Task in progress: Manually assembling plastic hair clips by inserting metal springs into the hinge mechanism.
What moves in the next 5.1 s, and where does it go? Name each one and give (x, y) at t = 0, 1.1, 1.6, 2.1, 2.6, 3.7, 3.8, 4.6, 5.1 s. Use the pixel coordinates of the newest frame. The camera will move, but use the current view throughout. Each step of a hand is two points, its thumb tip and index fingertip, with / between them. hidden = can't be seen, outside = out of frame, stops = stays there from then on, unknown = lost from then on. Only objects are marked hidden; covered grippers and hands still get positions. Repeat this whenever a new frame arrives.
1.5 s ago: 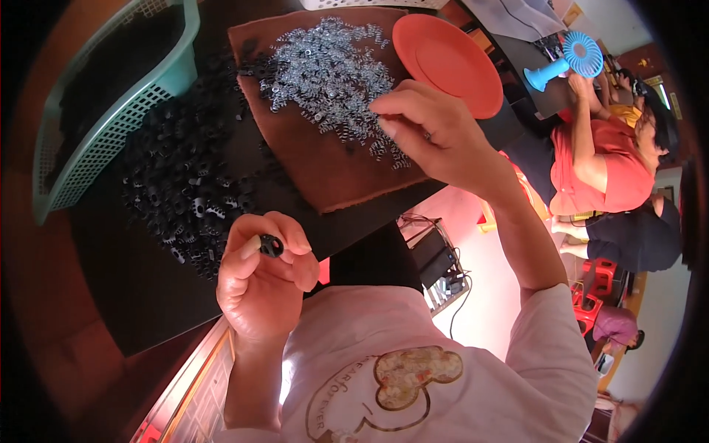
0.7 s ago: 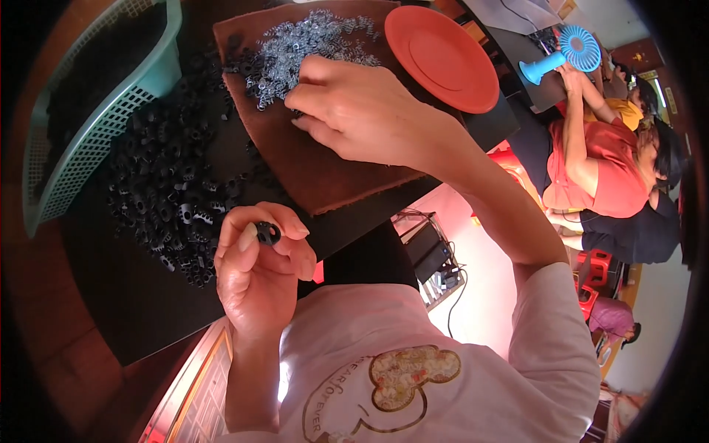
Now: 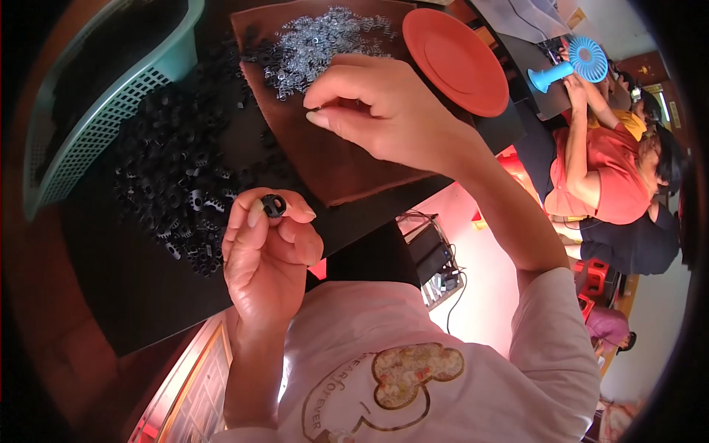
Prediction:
black plastic clip body: (273, 206) (286, 243) (274, 238) (275, 231) (272, 223) (300, 233) (300, 234) (304, 236) (311, 224)
small black plastic insert: hidden hidden hidden hidden (307, 200) (310, 228) (310, 229) (311, 233) (318, 207)
left hand: (249, 210)/(278, 206) (271, 240)/(295, 223) (264, 238)/(288, 225) (247, 235)/(278, 220) (236, 229)/(267, 217) (283, 238)/(303, 222) (284, 238)/(302, 222) (288, 239)/(307, 228) (291, 231)/(313, 221)
right hand: (325, 118)/(320, 115) (309, 229)/(298, 214) (267, 156)/(257, 146) (251, 158)/(249, 142) (325, 196)/(320, 186) (327, 235)/(333, 233) (327, 236)/(333, 234) (329, 238)/(336, 232) (330, 227)/(342, 209)

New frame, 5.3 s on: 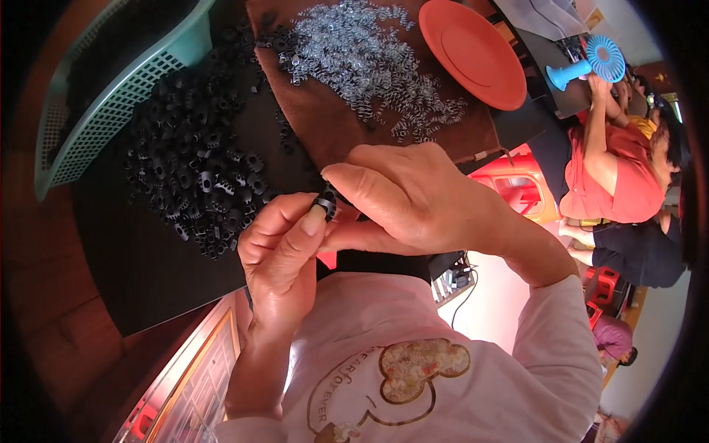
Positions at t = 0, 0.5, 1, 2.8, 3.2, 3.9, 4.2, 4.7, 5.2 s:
black plastic clip body: (325, 206) (333, 212) (460, 71) (477, 42) stops
black plastic clip body: hidden hidden hidden (316, 193) (330, 224) (301, 208) (303, 208) (304, 207) (310, 217)
small metal spring: hidden hidden hidden hidden hidden hidden (377, 118) (355, 176) (324, 215)
left hand: (304, 217)/(323, 198) (316, 222)/(332, 207) (309, 213)/(339, 200) (288, 250)/(311, 243) (311, 226)/(325, 222) (273, 209)/(309, 206) (275, 210)/(310, 206) (276, 211)/(307, 205) (279, 216)/(317, 210)
right hand: (337, 227)/(353, 190) (354, 223)/(365, 204) (455, 93)/(468, 71) (333, 205)/(324, 181) (344, 229)/(345, 198) (397, 128)/(406, 124) (399, 121)/(405, 117) (387, 177)/(388, 171) (347, 222)/(363, 220)

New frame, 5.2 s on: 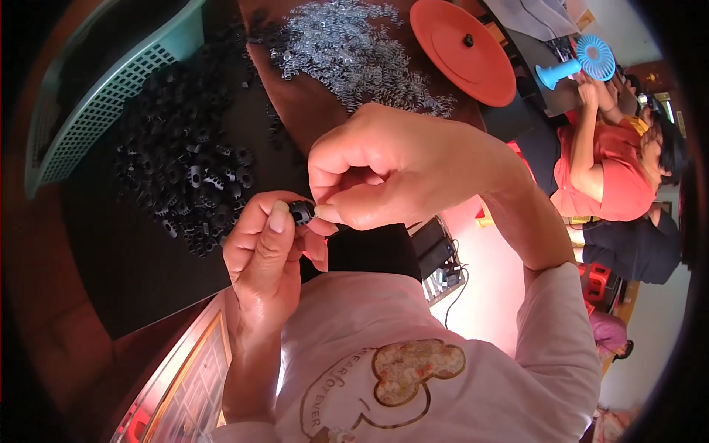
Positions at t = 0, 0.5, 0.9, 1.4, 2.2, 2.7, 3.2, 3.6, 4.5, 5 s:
black plastic clip body: (300, 212) (288, 221) (284, 221) (290, 218) (290, 214) (289, 214) (290, 213) (284, 213) (267, 197) (279, 198)
left hand: (269, 211)/(307, 205) (256, 217)/(298, 211) (254, 217)/(296, 217) (258, 216)/(299, 214) (258, 210)/(300, 210) (258, 211)/(300, 211) (257, 213)/(298, 210) (253, 210)/(295, 208) (235, 201)/(273, 193) (247, 203)/(280, 189)
right hand: (338, 216)/(354, 214) (276, 174)/(287, 161) (244, 140)/(243, 131) (237, 121)/(239, 116) (251, 117)/(244, 113) (255, 124)/(245, 120) (246, 129)/(243, 126) (239, 131)/(239, 125) (299, 173)/(295, 167) (303, 194)/(299, 185)

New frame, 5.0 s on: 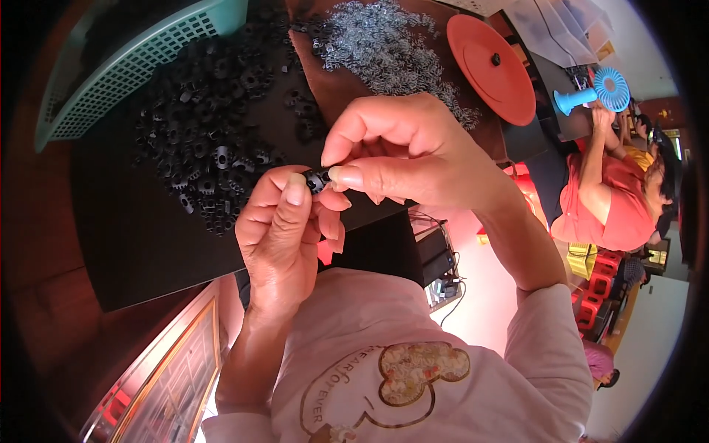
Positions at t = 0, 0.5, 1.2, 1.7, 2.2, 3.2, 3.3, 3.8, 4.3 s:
black plastic clip body: (315, 182) (337, 191) (344, 177) (351, 188) (337, 183) (332, 179) (325, 182) (368, 205) hidden
small black plastic insert: (326, 174) (342, 190) (345, 166) hidden hidden hidden hidden hidden hidden
left hand: (282, 182)/(315, 174) (312, 192)/(334, 190) (318, 185)/(339, 187) (322, 196)/(338, 188) (306, 197)/(325, 185) (300, 192)/(322, 186) (297, 189)/(322, 184) (329, 211)/(347, 213) (334, 210)/(352, 203)
right hand: (343, 179)/(339, 171) (358, 194)/(361, 192) (348, 194)/(367, 172) (352, 202)/(368, 174) (345, 188)/(359, 165) (340, 193)/(346, 164) (344, 197)/(356, 164) (350, 207)/(384, 204) (355, 222)/(384, 204)

